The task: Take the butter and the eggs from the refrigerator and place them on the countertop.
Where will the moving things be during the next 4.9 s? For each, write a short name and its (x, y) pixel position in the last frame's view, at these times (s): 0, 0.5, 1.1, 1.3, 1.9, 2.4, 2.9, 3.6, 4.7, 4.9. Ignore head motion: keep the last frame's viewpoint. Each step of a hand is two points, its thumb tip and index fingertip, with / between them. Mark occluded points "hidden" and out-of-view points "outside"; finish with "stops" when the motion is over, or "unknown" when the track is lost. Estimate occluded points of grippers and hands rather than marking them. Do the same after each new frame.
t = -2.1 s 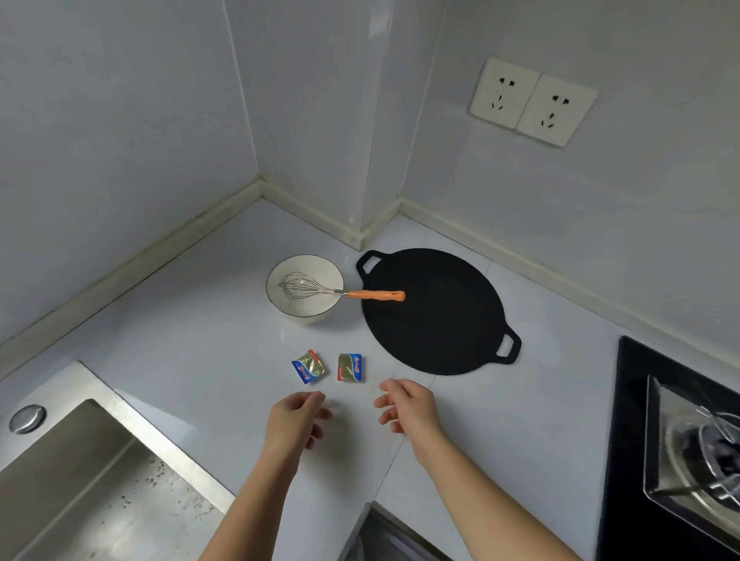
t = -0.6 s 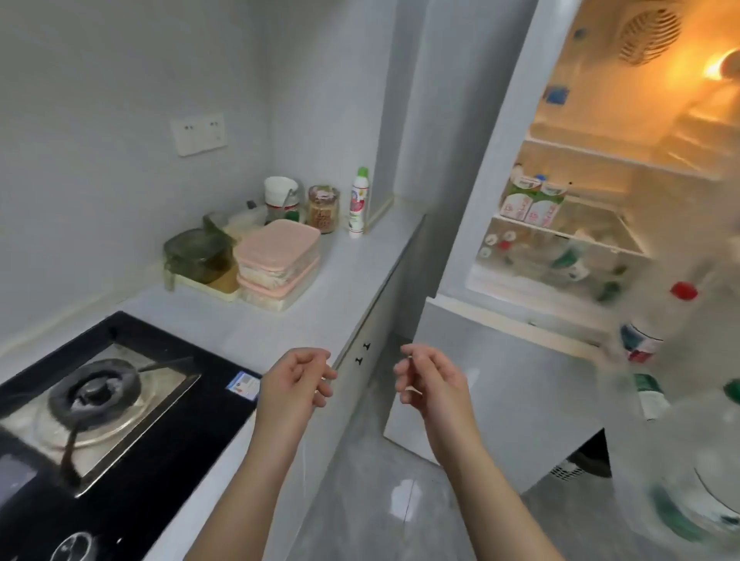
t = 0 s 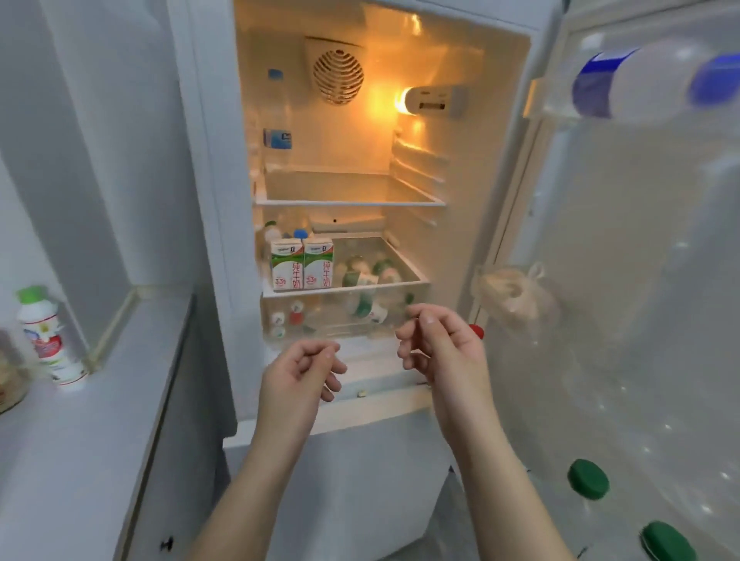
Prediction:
clear plastic bag: (517, 298) (517, 298) (539, 327) (539, 328) (534, 317) (529, 298) (507, 276) (512, 279) (493, 267) (491, 265)
left hand: (329, 350)/(338, 348) (475, 264)/(480, 257) (523, 278)/(532, 276) (522, 283)/(521, 282) (511, 273)/(513, 276) (530, 246)/(509, 263) (516, 208)/(504, 234) (509, 247)/(499, 247) (488, 256)/(505, 252) (505, 232)/(494, 244)
right hand: (423, 315)/(407, 313) (508, 254)/(493, 247) (534, 283)/(534, 273) (536, 290)/(523, 285) (541, 296)/(528, 289) (535, 287)/(520, 271) (545, 239)/(533, 259) (542, 245)/(537, 270) (514, 261)/(555, 294) (515, 262)/(544, 284)

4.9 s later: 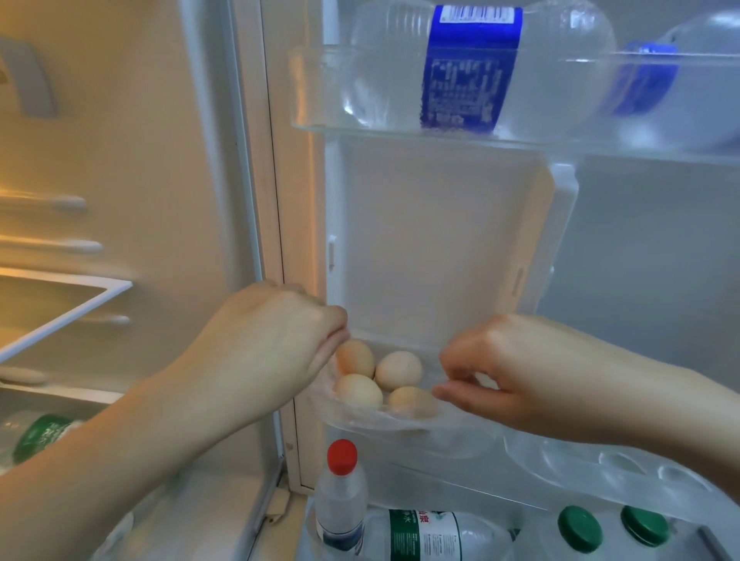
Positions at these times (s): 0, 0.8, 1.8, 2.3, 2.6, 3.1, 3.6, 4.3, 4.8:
light tan egg: (360, 393) (364, 392) (374, 360) (319, 331) (255, 437) hidden hidden hidden hidden
tan egg: (412, 405) (411, 404) (447, 351) (456, 319) (405, 375) outside hidden hidden hidden
left hand: (352, 328)/(327, 343) (369, 397)/(384, 381) (381, 368)/(384, 344) (320, 332)/(338, 308) (287, 430)/(270, 383) unknown
right hand: (433, 382)/(480, 386) (415, 413)/(371, 417) (440, 368)/(417, 351) (446, 268)/(438, 288) (390, 336)/(381, 326) outside unknown

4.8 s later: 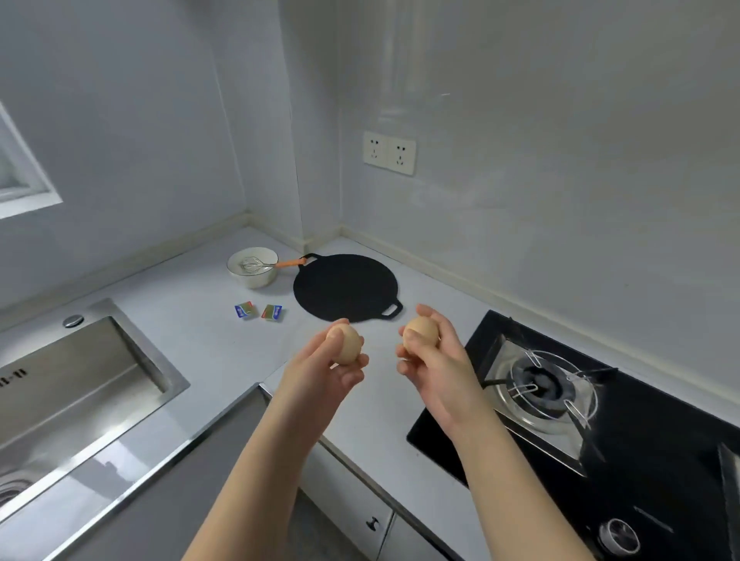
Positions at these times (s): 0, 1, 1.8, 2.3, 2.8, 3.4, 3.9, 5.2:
light tan egg: (343, 344) (256, 288) (267, 290) stops
tan egg: (421, 334) (285, 291) stops
left hand: (341, 331)/(356, 324) (258, 289)/(260, 290) (271, 295)/(266, 294) (286, 293)/(279, 287) (448, 384)/(448, 373) outside unknown
right hand: (404, 334)/(409, 308) (273, 298)/(284, 284) (279, 296)/(287, 281) (314, 302)/(318, 286) (487, 402)/(492, 382) outside unknown

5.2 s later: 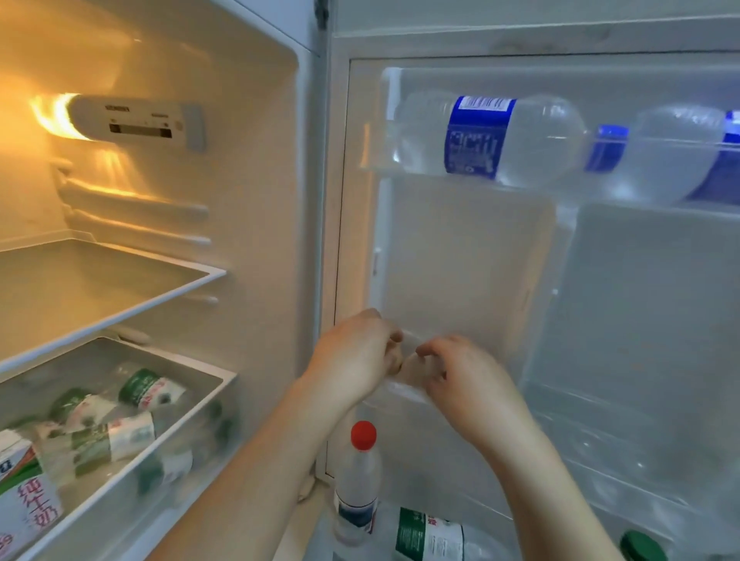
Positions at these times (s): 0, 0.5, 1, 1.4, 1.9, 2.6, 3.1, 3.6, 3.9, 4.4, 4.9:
brown egg: hidden hidden (395, 351) (394, 335) (353, 330) hidden hidden hidden hidden hidden hidden
pale cream egg: (419, 369) (420, 370) (431, 367) (441, 352) (481, 326) outside hidden hidden hidden hidden hidden
left hand: (393, 345)/(402, 338) (391, 358)/(395, 350) (392, 358)/(400, 338) (409, 340)/(411, 314) (378, 297)/(380, 320) outside unknown
right hand: (428, 370)/(413, 347) (405, 367)/(406, 349) (416, 379)/(413, 349) (426, 363)/(427, 342) (441, 308)/(449, 327) (362, 492)/(392, 537) unknown

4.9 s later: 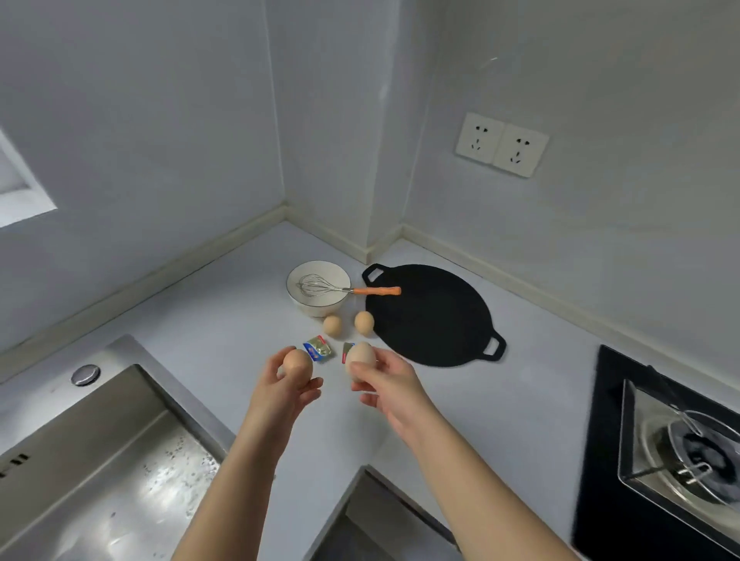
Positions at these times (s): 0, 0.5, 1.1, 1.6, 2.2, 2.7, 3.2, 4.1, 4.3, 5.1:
brown egg: (297, 365) (260, 322) (279, 321) (279, 322) (288, 335) hidden hidden hidden hidden hidden
pale cream egg: (361, 360) (294, 321) (304, 325) (302, 322) (302, 322) hidden hidden hidden hidden hidden
left hand: (315, 358)/(303, 347) (269, 324)/(265, 317) (287, 329)/(282, 317) (288, 338)/(269, 316) (383, 389)/(388, 373) outside unknown
right hand: (352, 365)/(354, 352) (287, 328)/(294, 316) (297, 327)/(310, 316) (312, 329)/(317, 316) (414, 375)/(410, 365) outside unknown

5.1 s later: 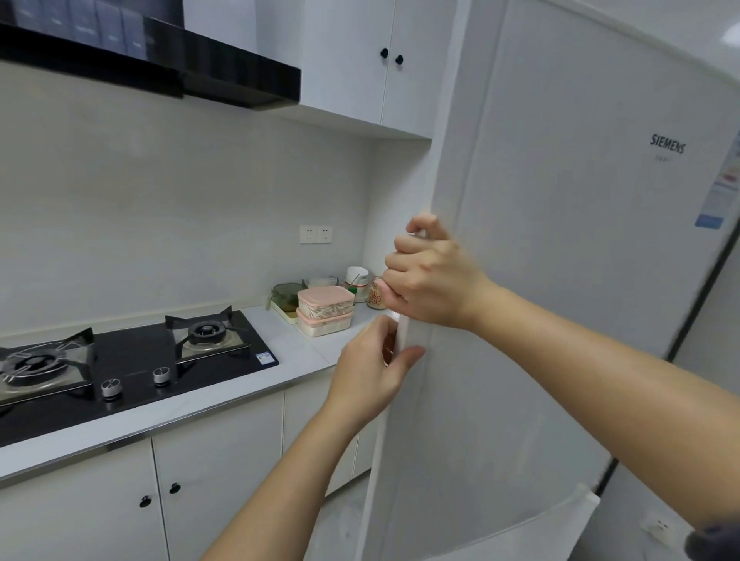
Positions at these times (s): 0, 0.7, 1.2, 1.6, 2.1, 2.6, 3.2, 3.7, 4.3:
white refrigerator door: (555, 295) (473, 242) (470, 234) (481, 233) (490, 226) (493, 222) (494, 220) (462, 220) hidden
left hand: (420, 345)/(398, 346) (381, 271)/(373, 274) (395, 257)/(386, 261) (411, 250)/(408, 254) (429, 247)/(424, 253) (437, 246)/(435, 252) (439, 247)/(437, 255) (368, 249)/(369, 244) (112, 290)/(117, 284)
right hand: (379, 263)/(406, 276) (361, 222)/(380, 231) (386, 218)/(400, 224) (409, 219)/(418, 226) (432, 226)/(429, 223) (432, 215)/(436, 223) (437, 216)/(437, 223) (383, 238)/(380, 242) (163, 277)/(153, 274)

